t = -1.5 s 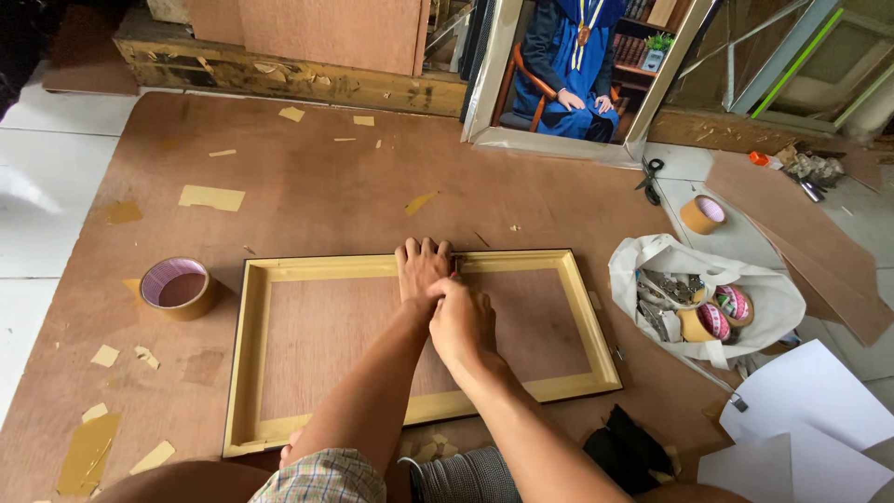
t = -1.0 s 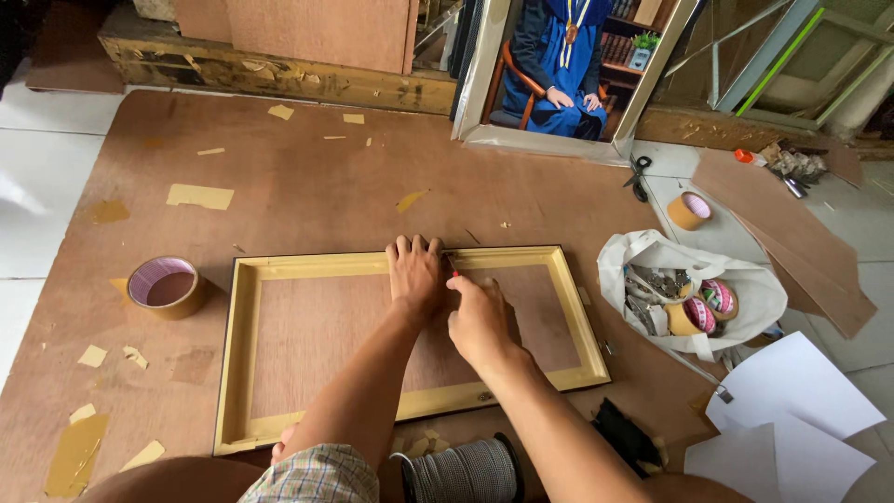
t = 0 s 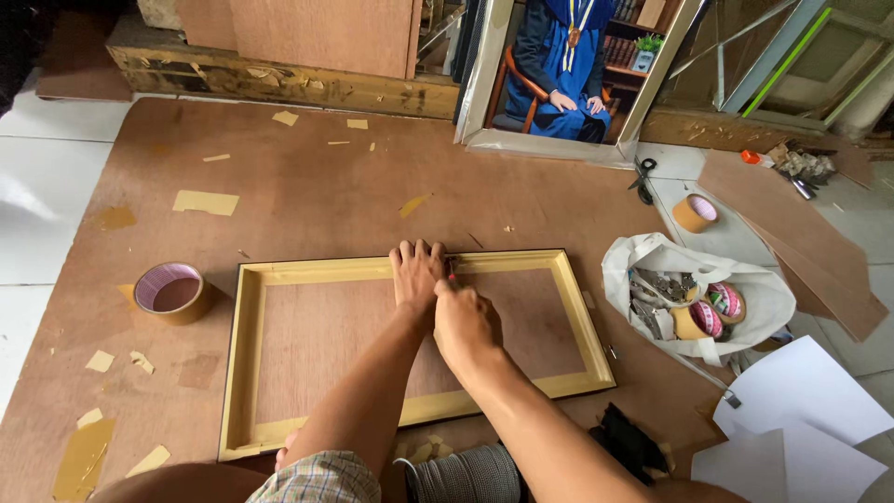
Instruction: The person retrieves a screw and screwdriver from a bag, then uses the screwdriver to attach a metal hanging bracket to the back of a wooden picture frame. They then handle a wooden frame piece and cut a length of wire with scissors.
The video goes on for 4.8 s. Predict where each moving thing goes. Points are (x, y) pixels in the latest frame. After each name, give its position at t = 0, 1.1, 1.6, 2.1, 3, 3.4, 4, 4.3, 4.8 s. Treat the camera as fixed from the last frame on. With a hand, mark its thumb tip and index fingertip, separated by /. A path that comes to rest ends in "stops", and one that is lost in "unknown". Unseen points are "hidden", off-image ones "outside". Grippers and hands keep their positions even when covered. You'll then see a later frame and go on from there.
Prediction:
right hand: (437, 289)/(448, 301) (466, 307)/(460, 290) (466, 311)/(460, 293) (469, 318)/(458, 289) (448, 279)/(470, 287) (422, 284)/(428, 289) (445, 304)/(458, 274) (452, 295)/(442, 287) (437, 310)/(455, 307)

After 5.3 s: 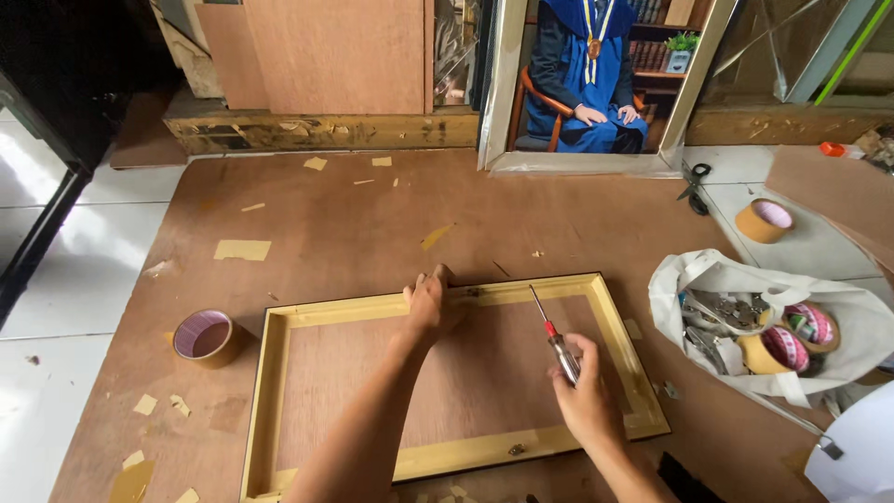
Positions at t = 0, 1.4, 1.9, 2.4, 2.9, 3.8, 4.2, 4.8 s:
wooden picture frame: (447, 381) (449, 384) (451, 384) (448, 382) (446, 385) (448, 387) (445, 384) (443, 339)
red-collared screwdriver: (556, 341) (485, 336) (486, 336) (475, 327) (477, 327) (538, 364) (542, 347) (660, 356)
left hand: (472, 307)/(450, 286) (462, 299)/(461, 287) (461, 294)/(459, 293) (460, 294)/(457, 291) (463, 305)/(462, 291) (470, 306)/(463, 269) (453, 297)/(439, 291) (440, 273)/(446, 266)
right hand: (559, 377)/(565, 342) (486, 356)/(483, 340) (489, 358)/(484, 344) (480, 335)/(472, 333) (473, 345)/(483, 345) (538, 405)/(552, 364) (552, 382)/(556, 371) (656, 372)/(661, 371)

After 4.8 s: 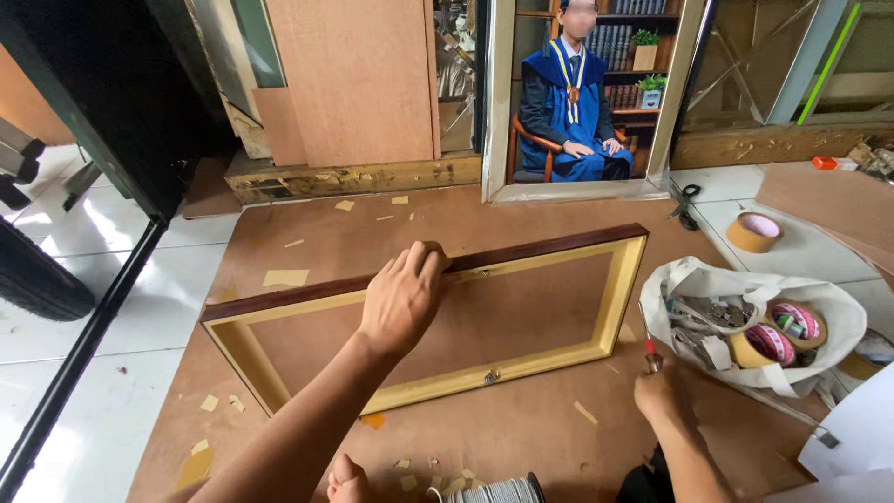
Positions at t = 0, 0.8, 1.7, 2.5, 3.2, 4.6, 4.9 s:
wooden picture frame: (440, 323) (450, 358) (444, 345) (453, 340) (449, 339) (451, 333) (451, 332)
red-collared screwdriver: (651, 352) (634, 378) stops
left hand: (435, 271)/(440, 266) (484, 334)/(462, 327) (450, 364)/(416, 359) (449, 366)/(413, 357) (447, 364)/(411, 356) (470, 324)/(454, 310) (470, 325)/(451, 314)
right hand: (648, 367)/(656, 368) (717, 333)/(756, 321) (522, 331)/(496, 330) (518, 345)/(493, 333) (499, 349)/(473, 334) (483, 319)/(500, 296) (489, 317)/(503, 298)

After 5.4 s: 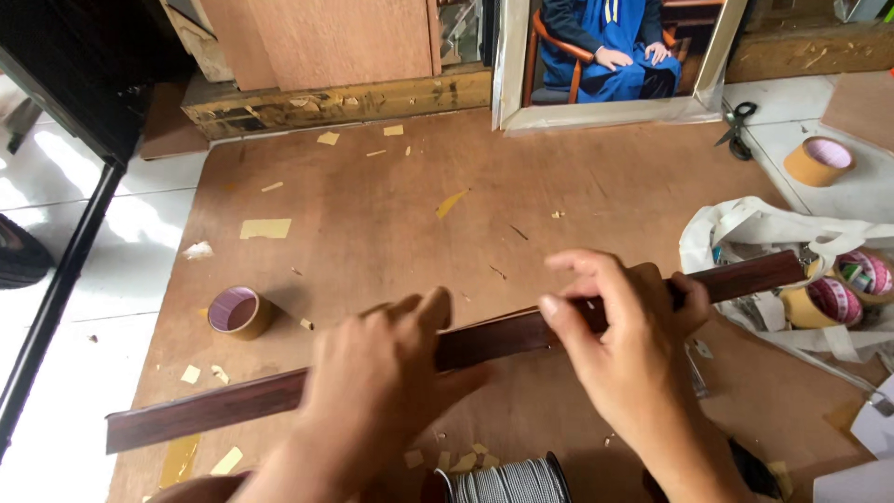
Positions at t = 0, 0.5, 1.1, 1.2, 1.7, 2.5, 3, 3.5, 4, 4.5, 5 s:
wooden picture frame: (468, 345) (462, 344) (462, 342) (459, 341) (457, 317) (443, 315) (457, 335) (430, 327) (435, 361) stops
length of white cord: hidden hidden hidden hidden hidden hidden hidden hidden hidden outside (803, 458)
left hand: (493, 378)/(433, 331) (404, 397)/(374, 371) (405, 400)/(371, 371) (405, 393)/(371, 369) (390, 348)/(370, 342) (391, 232)/(380, 231) (399, 264)/(406, 248) (448, 299)/(450, 288) outside/(476, 501) outside (407, 459)/(406, 463)
right hand: (546, 301)/(551, 273) (543, 307)/(542, 249) (546, 324)/(551, 237) (562, 320)/(559, 232) (641, 271)/(644, 239) (628, 285)/(649, 284) (643, 295)/(652, 304) (619, 314)/(624, 303) (466, 455)/(464, 459) outside outside

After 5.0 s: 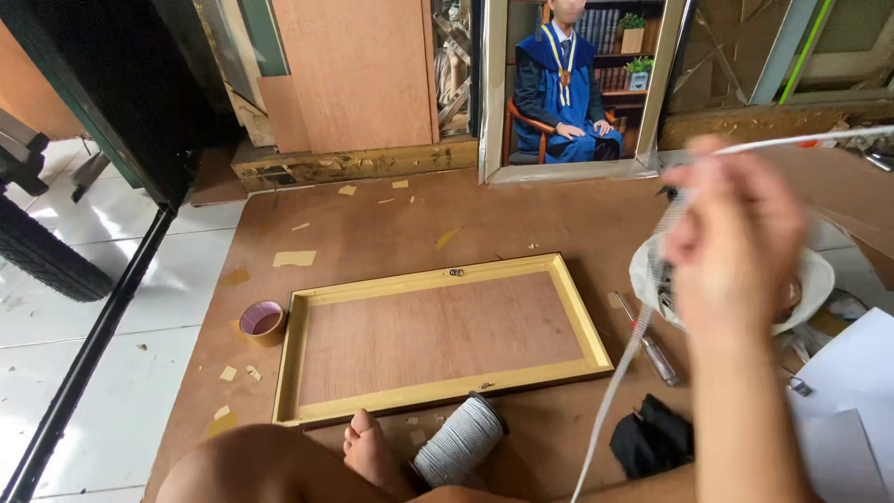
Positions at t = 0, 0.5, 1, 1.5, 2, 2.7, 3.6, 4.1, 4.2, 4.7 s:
wooden picture frame: (436, 337) (436, 337) (436, 337) (436, 337) (436, 337) (429, 329) (428, 309) stops
spool of white cord: (460, 442) (460, 442) (460, 442) (460, 442) (460, 442) (460, 442) (469, 403) (471, 388) stops
length of white cord: (643, 319) (465, 305) (493, 318) (561, 293) (438, 356) (440, 342) (409, 365) (428, 356) (430, 353) (444, 364)
left hand: (409, 450)/(408, 458) (493, 388)/(485, 401) (507, 376)/(515, 359) (412, 325)/(415, 328) (417, 282)/(429, 287) (418, 311)/(433, 299) (374, 339)/(366, 335) (392, 310)/(400, 334) (400, 313)/(401, 333) (412, 343)/(415, 342)
right hand: (714, 180)/(705, 174) (469, 360)/(453, 367) (524, 293)/(511, 317) (714, 252)/(698, 265) (620, 288)/(615, 292) (583, 328)/(591, 333) (491, 430)/(469, 371) (644, 373)/(663, 364) (632, 371)/(654, 365) (625, 438)/(672, 432)

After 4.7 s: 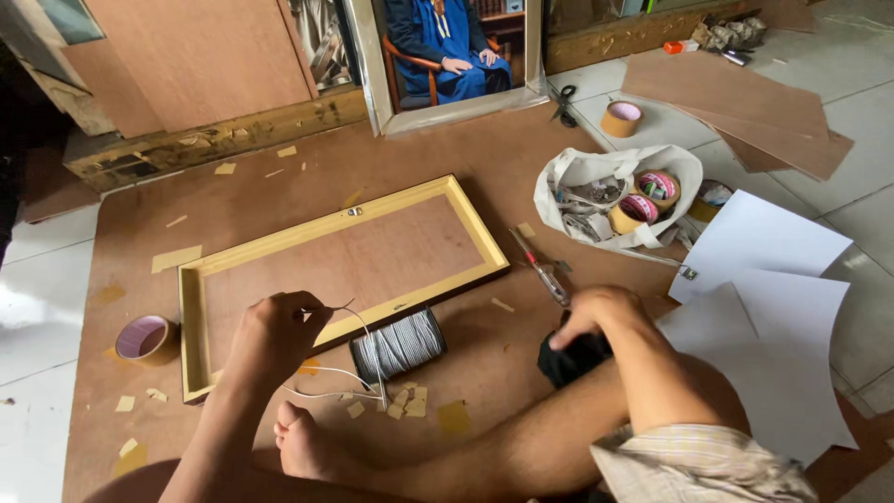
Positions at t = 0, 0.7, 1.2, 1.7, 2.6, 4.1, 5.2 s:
length of white cord: (363, 330) (373, 320) (392, 309) (389, 310) (391, 289) (416, 302) (417, 293)
black cloth: (570, 356) (578, 252) (580, 261) stops
small metal piece: hidden (557, 348) hidden hidden (416, 292) (432, 286) (423, 289)
left hand: (321, 317)/(326, 315) (349, 296)/(349, 296) (372, 293)/(375, 292) (369, 292)/(370, 292) (371, 279)/(375, 279) (425, 321)/(430, 323) (410, 310)/(412, 320)
right hand: (551, 353)/(591, 336) (545, 328)/(563, 324) (544, 361)/(550, 341) (560, 334)/(567, 322) (415, 300)/(412, 296) (437, 288)/(434, 289) (426, 293)/(426, 306)

